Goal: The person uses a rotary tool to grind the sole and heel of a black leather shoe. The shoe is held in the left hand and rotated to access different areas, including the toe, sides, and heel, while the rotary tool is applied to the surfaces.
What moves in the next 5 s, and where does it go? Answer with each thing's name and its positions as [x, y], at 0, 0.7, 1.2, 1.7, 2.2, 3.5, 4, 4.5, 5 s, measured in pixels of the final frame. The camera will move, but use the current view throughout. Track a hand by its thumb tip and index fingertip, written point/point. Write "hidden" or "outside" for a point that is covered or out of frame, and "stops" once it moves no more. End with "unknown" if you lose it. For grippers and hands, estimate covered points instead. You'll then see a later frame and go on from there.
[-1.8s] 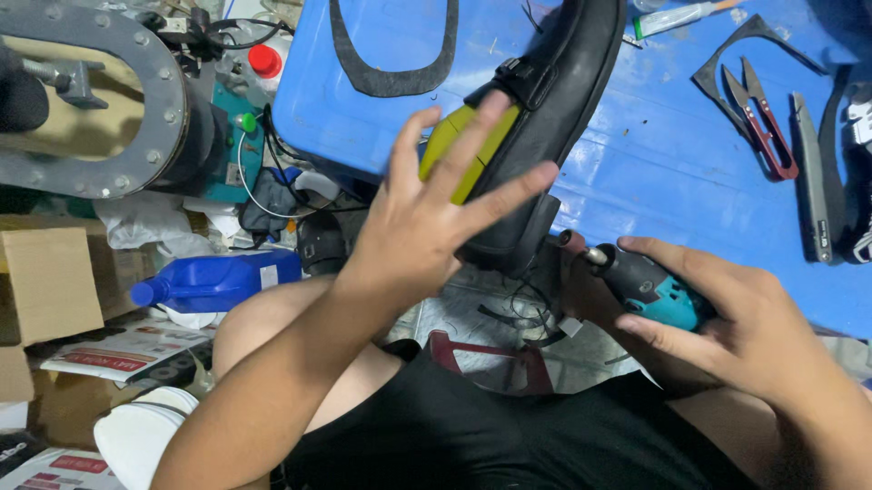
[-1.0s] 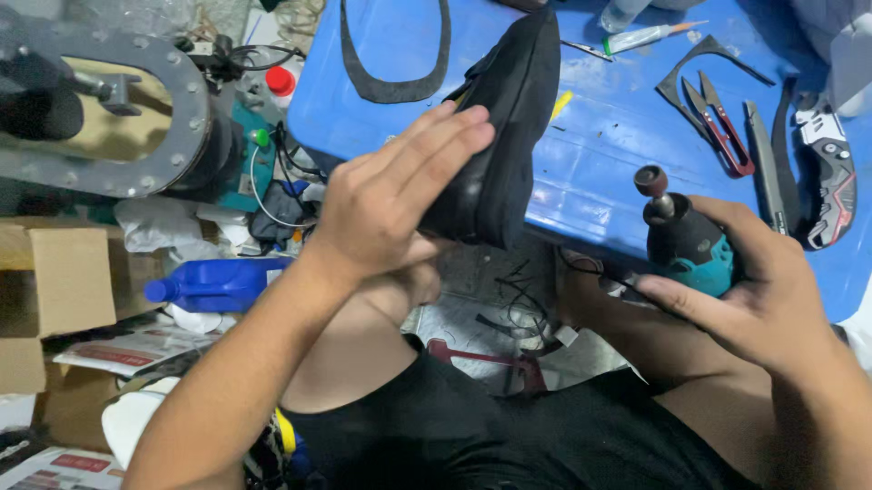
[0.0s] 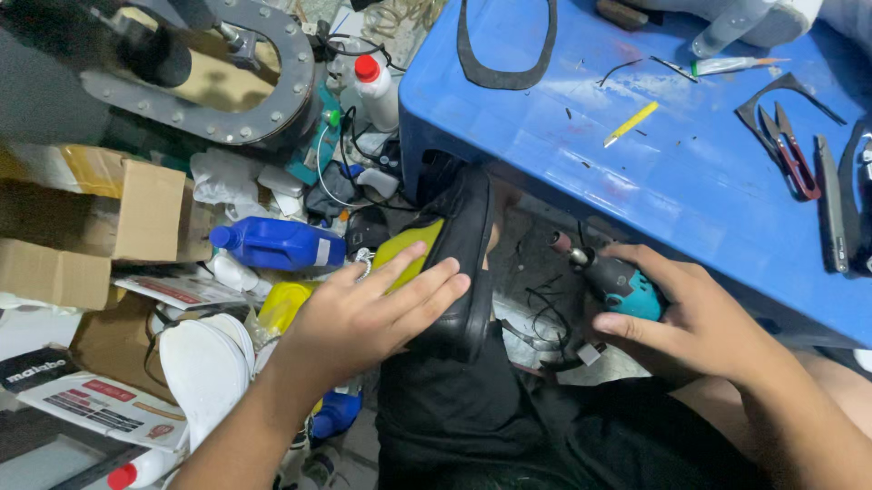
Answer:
black leather shoe with yellow last: [443, 265] [452, 249] [451, 248] [451, 246] [451, 246] [453, 246] [450, 249] [462, 275] [465, 262]
teal and black rotary tool: [629, 293] [588, 301] [576, 299] [572, 307] [571, 318] [578, 312] [618, 295] [564, 308] [588, 304]
left hand: [419, 314]/[462, 274] [422, 306]/[465, 235] [436, 308]/[464, 232] [436, 306]/[463, 230] [442, 306]/[461, 228] [441, 303]/[460, 225] [434, 306]/[463, 222] [460, 314]/[469, 240] [488, 306]/[438, 236]
right hand: [600, 326]/[603, 260] [559, 332]/[557, 271] [544, 330]/[544, 274] [549, 342]/[544, 278] [544, 352]/[542, 282] [548, 345]/[549, 274] [576, 329]/[587, 278] [539, 330]/[536, 290] [564, 339]/[559, 294]

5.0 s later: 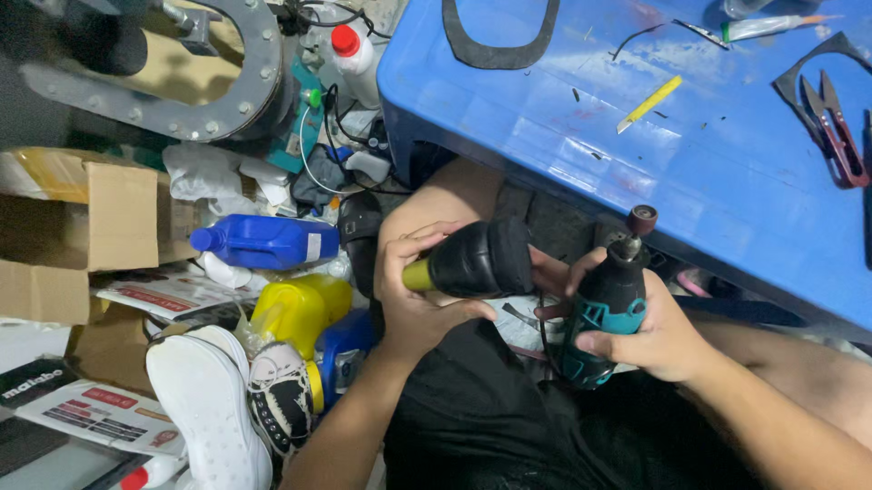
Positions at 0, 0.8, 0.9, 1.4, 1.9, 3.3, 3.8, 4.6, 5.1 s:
black leather shoe with yellow last: [470, 263] [494, 265] [500, 273] [445, 242] [449, 244] [458, 240] stops
teal and black rotary tool: [606, 306] [619, 297] [630, 292] [614, 293] [599, 298] [585, 312] [583, 313] [582, 318] [584, 305]
left hand: [496, 311]/[439, 237] [486, 300]/[502, 225] [478, 306]/[508, 246] [434, 280]/[448, 217] [433, 282]/[461, 235] [447, 288]/[476, 216] [446, 273]/[472, 218] [447, 264]/[474, 215] [447, 278]/[471, 215]
right hand: [581, 344]/[573, 295] [590, 329]/[586, 282] [594, 321]/[594, 269] [576, 329]/[587, 281] [567, 328]/[577, 263] [559, 342]/[550, 275] [558, 345]/[553, 278] [555, 348]/[549, 282] [561, 339]/[555, 275]

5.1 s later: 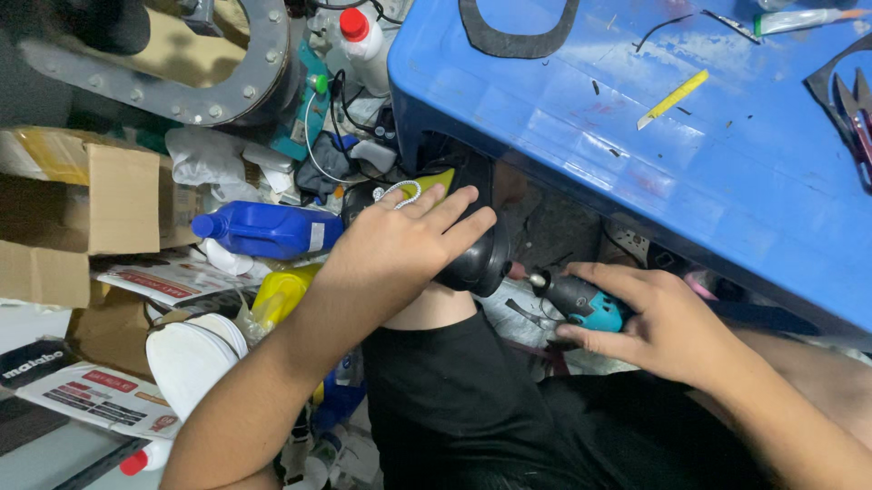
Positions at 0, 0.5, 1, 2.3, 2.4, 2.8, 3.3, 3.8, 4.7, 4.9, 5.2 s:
black leather shoe with yellow last: [465, 234] [464, 234] [463, 234] [462, 234] [462, 234] [463, 234] [463, 234] [464, 235] [503, 266] [517, 276] [517, 255]
teal and black rotary tool: [594, 308] [600, 303] [595, 312] [597, 304] [594, 311] [594, 307] [600, 298] [597, 305] [611, 292] [603, 304] [618, 288]
left hand: [453, 274]/[482, 210] [451, 276]/[481, 212] [452, 269]/[482, 211] [448, 265]/[480, 211] [449, 263]/[482, 209] [453, 276]/[482, 210] [452, 282]/[483, 211] [452, 270]/[481, 212] [459, 256]/[485, 226] [462, 279]/[492, 242] [489, 307]/[486, 183]
right hand: [569, 342]/[565, 275] [566, 335]/[569, 266] [568, 343]/[568, 273] [567, 337]/[568, 267] [567, 342]/[565, 269] [569, 342]/[569, 275] [565, 330]/[568, 259] [567, 337]/[568, 269] [568, 324]/[588, 262] [552, 333]/[581, 265] [561, 314]/[591, 251]

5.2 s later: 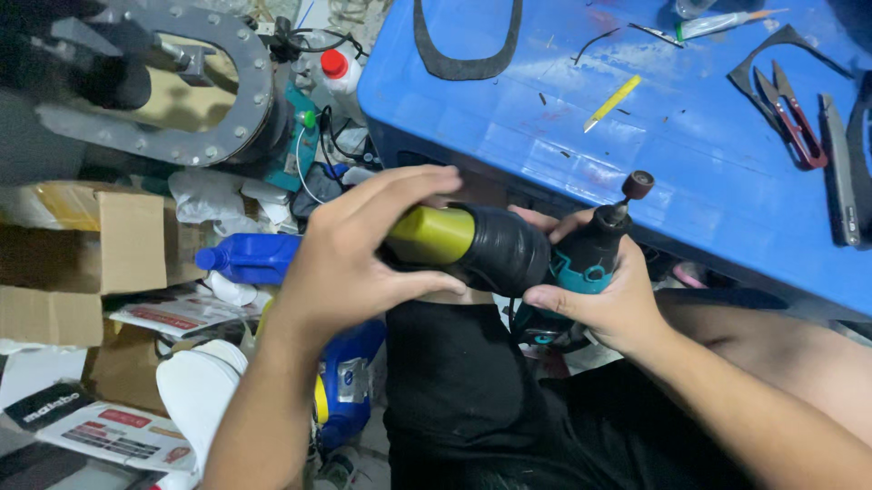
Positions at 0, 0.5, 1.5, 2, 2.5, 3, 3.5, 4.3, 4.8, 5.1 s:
black leather shoe with yellow last: [484, 249] [467, 263] [443, 264] [444, 264] [442, 263] stops
teal and black rotary tool: [579, 272] [564, 281] [596, 310] [597, 314] [593, 312] [592, 315] [590, 309] [587, 314] [584, 316] [582, 322]
left hand: [461, 296]/[445, 187] [440, 234]/[415, 224] [406, 216]/[395, 230] [408, 216]/[397, 233] [403, 213]/[394, 231] [403, 214]/[394, 231] [401, 211]/[393, 231] stops
right hand: [531, 301]/[553, 242] [516, 310]/[534, 252] [584, 337]/[566, 279] [585, 340]/[562, 283] [582, 342]/[558, 284] [583, 349]/[558, 288] [580, 338]/[560, 281] [577, 346]/[554, 285] [574, 349]/[550, 288] [573, 354]/[547, 290]

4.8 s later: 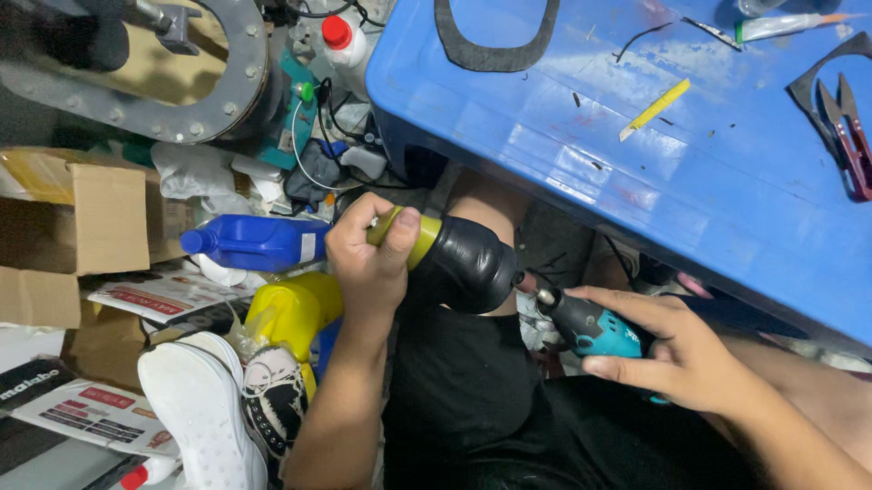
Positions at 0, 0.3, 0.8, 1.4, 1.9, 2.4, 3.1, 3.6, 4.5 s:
teal and black rotary tool: [605, 335] [602, 342] [604, 330] [598, 344] [607, 339] [623, 323] [603, 322] stops
left hand: [412, 210]/[401, 228] [411, 208]/[402, 226] [410, 206]/[401, 224] [410, 207]/[402, 225] [414, 197]/[404, 219] [452, 197]/[424, 229] [444, 202]/[417, 231] [444, 201]/[418, 230] [438, 198]/[417, 228]
right hand: [592, 371]/[569, 300] [590, 376]/[566, 303] [589, 366]/[567, 297] [585, 381]/[563, 306] [594, 374]/[578, 299] [595, 348]/[594, 290] [577, 353]/[572, 281] [569, 356]/[564, 288] [576, 352]/[573, 286]

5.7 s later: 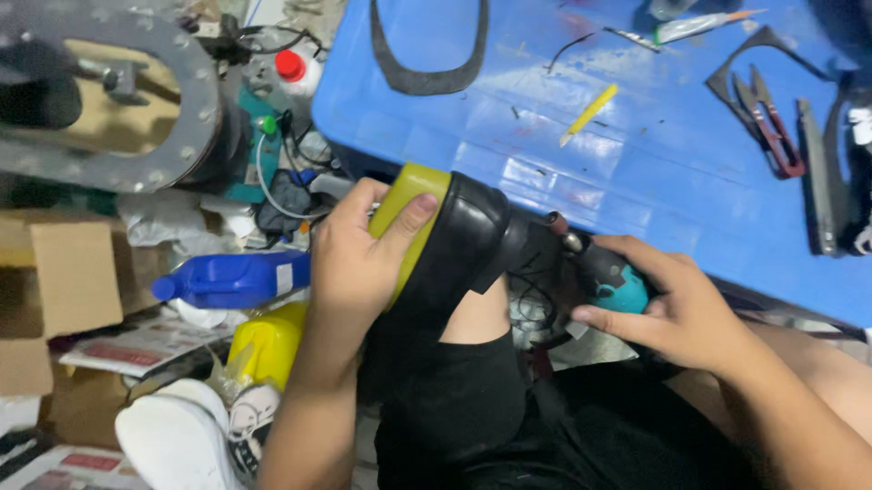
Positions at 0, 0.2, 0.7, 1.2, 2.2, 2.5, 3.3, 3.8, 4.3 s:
black leather shoe with yellow last: [429, 265] [439, 251] [431, 243] [442, 250] stops
teal and black rotary tool: [616, 286] [623, 272] [618, 272] [609, 273] [598, 287] [595, 291] [583, 302] [599, 288] [574, 312]
left hand: [432, 197]/[401, 206] [451, 178]/[407, 182] [450, 162]/[407, 178] [456, 175]/[413, 182] [453, 179]/[409, 185] stops
right hand: [588, 316]/[589, 249] [584, 303]/[591, 241] [586, 302]/[594, 242] [575, 301]/[584, 238] [568, 314]/[573, 248] [567, 324]/[566, 257] [555, 328]/[558, 261] [570, 314]/[581, 253] [548, 339]/[550, 271]

